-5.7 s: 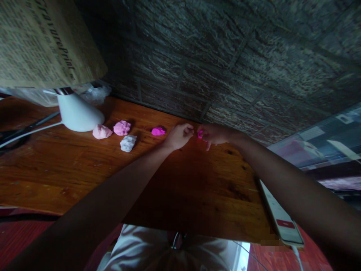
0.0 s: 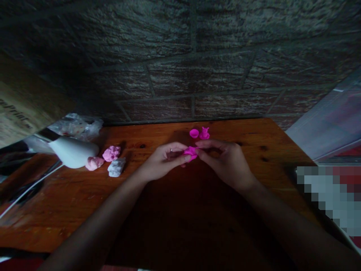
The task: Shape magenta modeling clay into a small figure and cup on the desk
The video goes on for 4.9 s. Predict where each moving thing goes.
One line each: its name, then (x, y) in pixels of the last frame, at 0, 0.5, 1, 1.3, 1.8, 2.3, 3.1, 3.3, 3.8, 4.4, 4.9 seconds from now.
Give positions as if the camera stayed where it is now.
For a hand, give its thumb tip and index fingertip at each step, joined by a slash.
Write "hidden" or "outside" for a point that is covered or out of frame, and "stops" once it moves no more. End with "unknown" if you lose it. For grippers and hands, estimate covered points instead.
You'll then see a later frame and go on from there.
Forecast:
magenta clay lump: (191, 153) (187, 150) (160, 147) (146, 145) stops
small magenta clay piece: hidden hidden (190, 160) (187, 160) (190, 150) (189, 150) (189, 150) (189, 153) (190, 154) (189, 154) (187, 154)
right hand: (196, 151)/(193, 146) (199, 148)/(195, 143) (188, 161)/(187, 160) (186, 165)/(184, 158) (190, 154)/(187, 149) (188, 153)/(193, 149) (192, 149)/(189, 148) (189, 155)/(186, 150) (189, 158)/(186, 154) stops

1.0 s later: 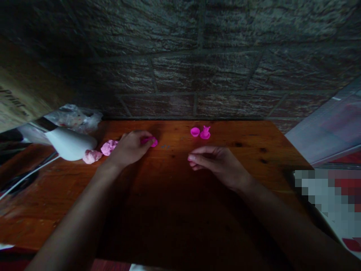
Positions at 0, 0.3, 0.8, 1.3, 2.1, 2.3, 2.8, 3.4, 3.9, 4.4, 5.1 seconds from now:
magenta clay lump: (160, 143) (146, 141) stops
small magenta clay piece: (191, 158) (188, 157) (191, 147) (190, 147) (190, 148) (190, 150) stops
right hand: (189, 158)/(188, 157) (186, 163)/(185, 156) (191, 152)/(188, 147) (190, 150)/(194, 147) (194, 146)/(190, 145) (190, 152)/(187, 147) (190, 155)/(187, 152) (189, 154)/(185, 152) (189, 155)/(185, 153) (189, 151)/(186, 154) (191, 152)/(188, 146)

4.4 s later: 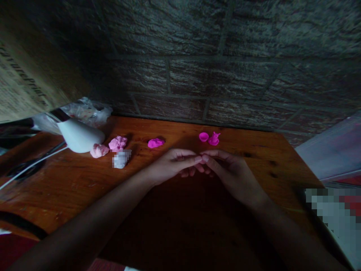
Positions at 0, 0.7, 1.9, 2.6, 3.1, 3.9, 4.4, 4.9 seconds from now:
magenta clay lump: (156, 143) (156, 143) (156, 143) (156, 143) (156, 143) (156, 143) (157, 143) (183, 160)
small magenta clay piece: (202, 156) (203, 157) (204, 155) (204, 154) (204, 154) (202, 154) (193, 173) (195, 176)
left hand: (205, 159)/(203, 170) (205, 159)/(202, 171) (204, 160)/(203, 157) (205, 157)/(205, 161) (205, 157)/(205, 162) (205, 157)/(204, 163) (164, 144)/(164, 136) (189, 167)/(191, 159)
right hand: (202, 157)/(197, 159) (203, 158)/(199, 152) (205, 157)/(203, 153) (205, 159)/(203, 150) (204, 160)/(202, 151) (202, 160)/(199, 153) (195, 169)/(193, 173) (196, 172)/(193, 175)

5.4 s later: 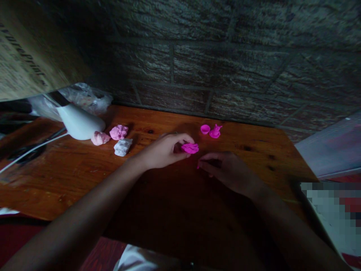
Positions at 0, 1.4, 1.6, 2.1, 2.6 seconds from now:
magenta clay lump: (190, 148) (179, 140) stops
left hand: (191, 155)/(195, 148) (179, 145)/(184, 138) (181, 146)/(186, 140) (204, 158)/(197, 161) (206, 172)/(205, 172)
right hand: (200, 163)/(197, 167) (210, 145)/(205, 144) (208, 148)/(204, 149) (211, 146)/(206, 142) (211, 147)/(209, 142)

